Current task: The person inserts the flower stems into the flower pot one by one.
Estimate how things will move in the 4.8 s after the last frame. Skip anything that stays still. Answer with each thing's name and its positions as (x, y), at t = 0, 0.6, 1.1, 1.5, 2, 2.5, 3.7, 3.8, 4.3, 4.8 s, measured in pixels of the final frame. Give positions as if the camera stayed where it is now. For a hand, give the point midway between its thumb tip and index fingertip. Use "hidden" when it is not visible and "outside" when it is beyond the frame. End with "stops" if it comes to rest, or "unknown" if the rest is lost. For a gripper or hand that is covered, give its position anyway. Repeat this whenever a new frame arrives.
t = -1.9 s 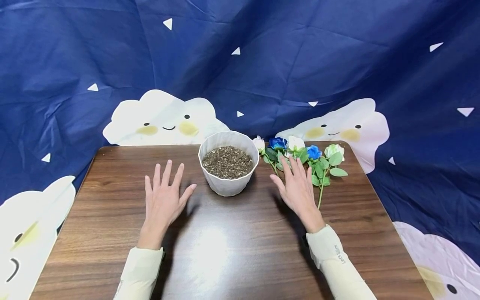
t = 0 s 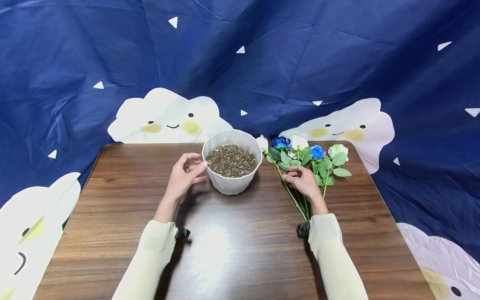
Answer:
pale pink rose: (277, 168) (277, 168) (276, 167) (277, 164) (278, 156) (283, 141) (291, 97) (288, 97) (277, 95) (264, 90)
right hand: (291, 172) (286, 177) (286, 178) (282, 174) (281, 166) (284, 156) (285, 120) (284, 118) (273, 116) (264, 109)

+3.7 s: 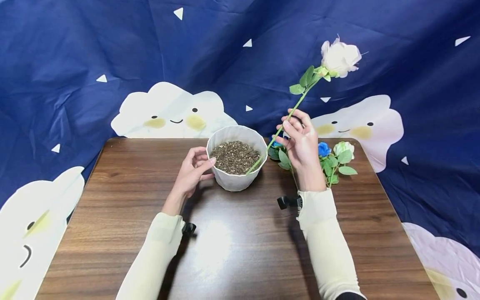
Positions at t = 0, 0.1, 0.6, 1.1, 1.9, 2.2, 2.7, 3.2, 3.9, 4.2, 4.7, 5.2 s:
pale pink rose: (305, 94) (302, 94) (289, 91) (275, 86) (259, 83) (258, 84) (246, 92) (242, 93) (229, 98) (229, 102) (229, 104) (226, 105)
right hand: (292, 117) (291, 115) (279, 113) (270, 105) (258, 99) (256, 101) (248, 110) (244, 113) (236, 122) (235, 125) stops

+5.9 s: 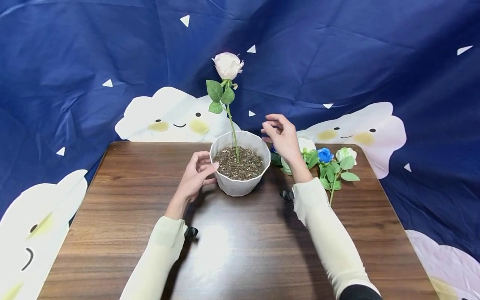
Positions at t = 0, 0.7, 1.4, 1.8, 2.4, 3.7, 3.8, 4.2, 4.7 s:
large dark blue rose: (279, 161) (279, 161) (279, 161) (295, 170) (296, 169) (302, 153) (306, 151) (312, 138) (309, 115)
right hand: (270, 121) (301, 143) (302, 168) (299, 179) (302, 179) (297, 158) (298, 156) (302, 142) (300, 124)

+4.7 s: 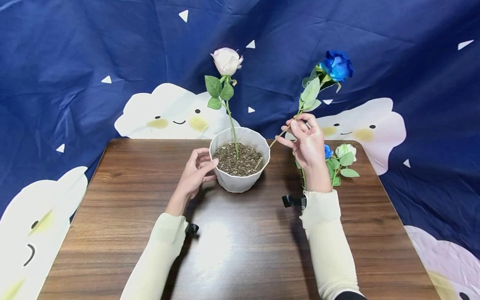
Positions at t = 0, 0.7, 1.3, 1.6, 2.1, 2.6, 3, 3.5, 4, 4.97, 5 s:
large dark blue rose: (305, 106) (272, 107) (255, 110) (249, 110) (240, 114) (238, 119) (234, 121) stops
right hand: (299, 121) (270, 122) (257, 124) (253, 126) (246, 131) (246, 136) (243, 140) (243, 138) (265, 130) (313, 155) (314, 156)

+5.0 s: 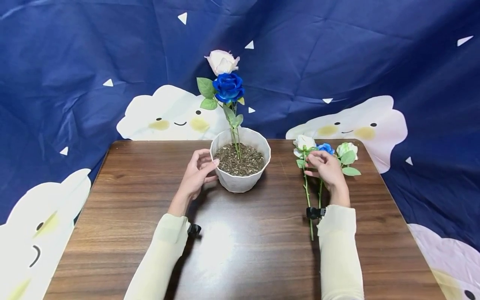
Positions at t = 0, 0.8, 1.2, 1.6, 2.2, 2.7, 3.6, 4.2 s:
large white rose: (305, 176) (304, 175) (304, 172) (305, 163) (312, 147) (316, 139) (322, 115) (309, 101)
right hand: (314, 155) (309, 175) (310, 174) (310, 164) (314, 153) (319, 143) (321, 122) (303, 112)

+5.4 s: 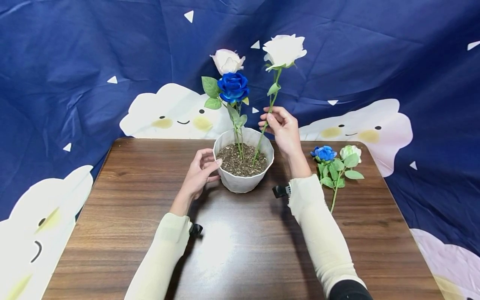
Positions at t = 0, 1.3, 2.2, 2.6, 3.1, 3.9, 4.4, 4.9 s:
large white rose: (273, 102) (257, 110) (254, 112) (255, 108) stops
right hand: (271, 112) (258, 122) (256, 125) (263, 120) (289, 126) (320, 147) (333, 161) (328, 176)

